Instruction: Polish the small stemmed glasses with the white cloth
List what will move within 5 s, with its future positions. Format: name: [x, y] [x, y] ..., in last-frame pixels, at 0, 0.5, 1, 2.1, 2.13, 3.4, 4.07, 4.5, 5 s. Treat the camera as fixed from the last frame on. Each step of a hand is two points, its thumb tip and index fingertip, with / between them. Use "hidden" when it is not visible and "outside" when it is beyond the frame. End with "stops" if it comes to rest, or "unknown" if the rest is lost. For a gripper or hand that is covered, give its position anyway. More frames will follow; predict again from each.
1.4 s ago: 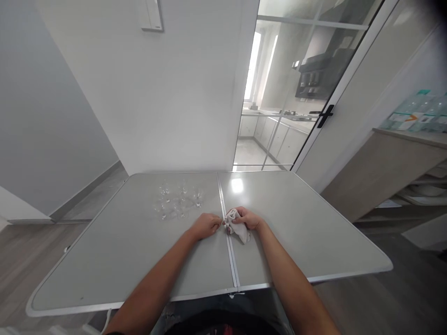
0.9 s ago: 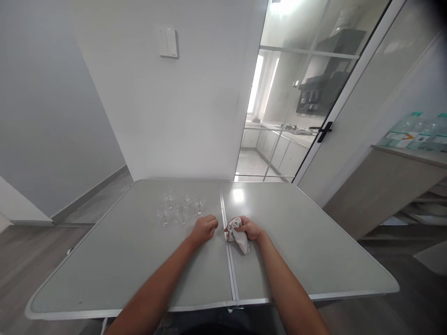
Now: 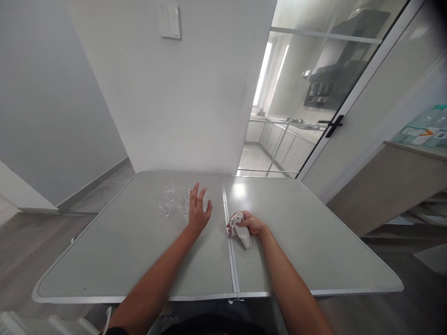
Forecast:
white cloth: [240, 230] [240, 230] [243, 209] [228, 211] [228, 211] [229, 214] [229, 210] [240, 201] [232, 205]
small clear stemmed glass: [201, 198] [202, 197] [216, 205] [223, 210] [223, 210] [223, 213] [223, 210] [221, 208] [225, 207]
left hand: [209, 201]/[207, 190] [209, 199]/[207, 194] [223, 210]/[213, 196] [224, 214]/[228, 202] [224, 215]/[229, 203] [227, 220]/[225, 205] [227, 217]/[224, 203] [227, 215]/[222, 200] [224, 213]/[221, 198]
right hand: [238, 226]/[232, 222] [238, 226]/[233, 222] [242, 203]/[245, 198] [233, 213]/[229, 210] [234, 214]/[229, 212] [237, 214]/[228, 214] [236, 210]/[229, 208] [246, 200]/[242, 204] [235, 206]/[234, 201]

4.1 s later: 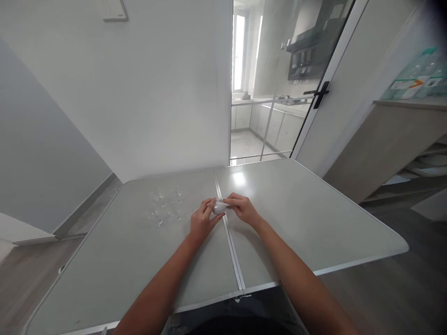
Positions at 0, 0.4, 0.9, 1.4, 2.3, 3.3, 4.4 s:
white cloth: [221, 207] [232, 195] [224, 200] [218, 197] [222, 194] [222, 200] [228, 200]
left hand: [221, 214]/[216, 200] [221, 212]/[213, 197] [218, 210]/[212, 195] [214, 208]/[217, 204] [216, 207]/[217, 207] [211, 204]/[216, 213] [213, 207]/[221, 213]
right hand: [229, 205]/[222, 204] [238, 192]/[235, 197] [227, 201]/[226, 196] [225, 210]/[217, 201] [227, 207]/[219, 194] [225, 212]/[220, 198] [231, 200]/[227, 189]

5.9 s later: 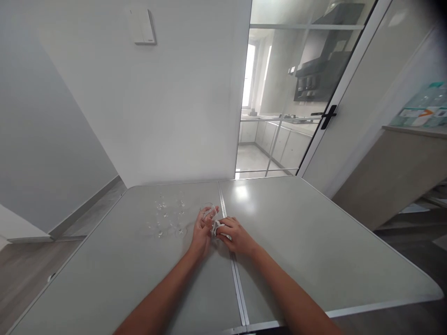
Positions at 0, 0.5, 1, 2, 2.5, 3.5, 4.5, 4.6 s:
white cloth: [217, 228] [227, 231] [234, 237] [228, 227] [228, 227] [228, 227] [235, 216] [235, 216]
left hand: [211, 218]/[211, 209] [209, 220]/[216, 211] [210, 229]/[219, 215] [211, 223]/[214, 212] [214, 222]/[213, 212] [215, 223]/[210, 209] stops
right hand: [218, 236]/[218, 238] [224, 231]/[227, 233] [227, 234]/[232, 232] [223, 233]/[229, 232] stops

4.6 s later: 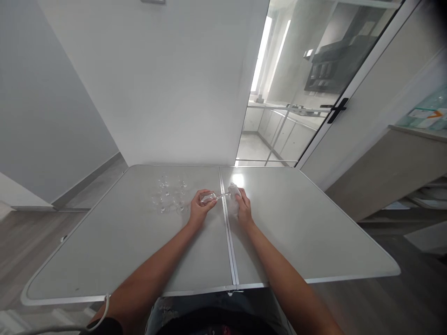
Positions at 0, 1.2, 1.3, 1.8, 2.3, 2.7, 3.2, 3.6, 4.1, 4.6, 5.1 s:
white cloth: [234, 198] [232, 204] [233, 201] [233, 200] [233, 204] [234, 205] [236, 204] [232, 201] [229, 203] [228, 204] [249, 197]
small clear stemmed glass: [211, 197] [207, 195] [208, 197] [211, 199] [208, 199] [209, 198] [210, 199] [208, 198] [211, 200] [216, 202] [245, 188]
left hand: [215, 201]/[209, 192] [213, 200]/[206, 191] [214, 201]/[207, 192] [217, 203]/[210, 193] [216, 202]/[209, 193] [216, 202]/[209, 194] [217, 203]/[210, 194] [215, 200]/[206, 193] [220, 205]/[208, 195] [225, 211]/[216, 197] [224, 208]/[219, 200]
right hand: [237, 194]/[232, 189] [234, 195]/[230, 196] [235, 194]/[230, 193] [236, 194]/[232, 195] [236, 196]/[234, 200] [237, 195]/[236, 201] [238, 194]/[241, 203] [231, 199]/[232, 200] [225, 204]/[223, 195] [228, 203]/[225, 201] [247, 194]/[247, 196]

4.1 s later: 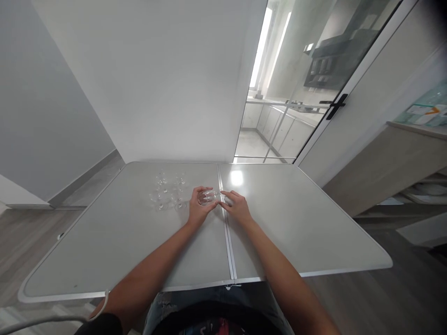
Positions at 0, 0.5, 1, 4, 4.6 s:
white cloth: [228, 200] [227, 200] [248, 194] [207, 195] [234, 201]
small clear stemmed glass: [210, 196] [214, 199] [243, 184] [250, 185] [250, 185]
small clear stemmed glass: [177, 198] [177, 198] [177, 198] [200, 188] [212, 192]
left hand: [219, 202]/[207, 192] [223, 208]/[214, 194] [222, 205]/[217, 196] [208, 192]/[209, 190] [203, 190]/[206, 185]
right hand: [223, 200]/[222, 192] [226, 199]/[224, 198] [245, 191]/[246, 193] [197, 190]/[199, 192] [236, 191]/[235, 187]

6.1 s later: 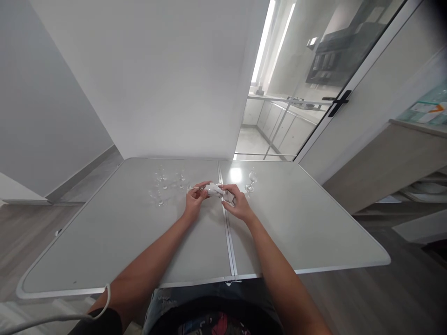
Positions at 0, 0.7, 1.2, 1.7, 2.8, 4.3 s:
white cloth: [219, 192] [220, 191] [220, 192] [221, 191] [223, 192] [230, 190]
small clear stemmed glass: [209, 190] [211, 189] [211, 191] [214, 192] [216, 192] [218, 185]
left hand: [207, 191]/[209, 184] [208, 192]/[209, 183] [209, 193]/[209, 184] [210, 195]/[211, 186] [211, 194]/[212, 184] [216, 195]/[217, 201]
right hand: [224, 200]/[222, 191] [224, 198]/[222, 190] [226, 196]/[222, 192] [225, 193]/[224, 196] [231, 188]/[227, 197] [229, 188]/[229, 187]

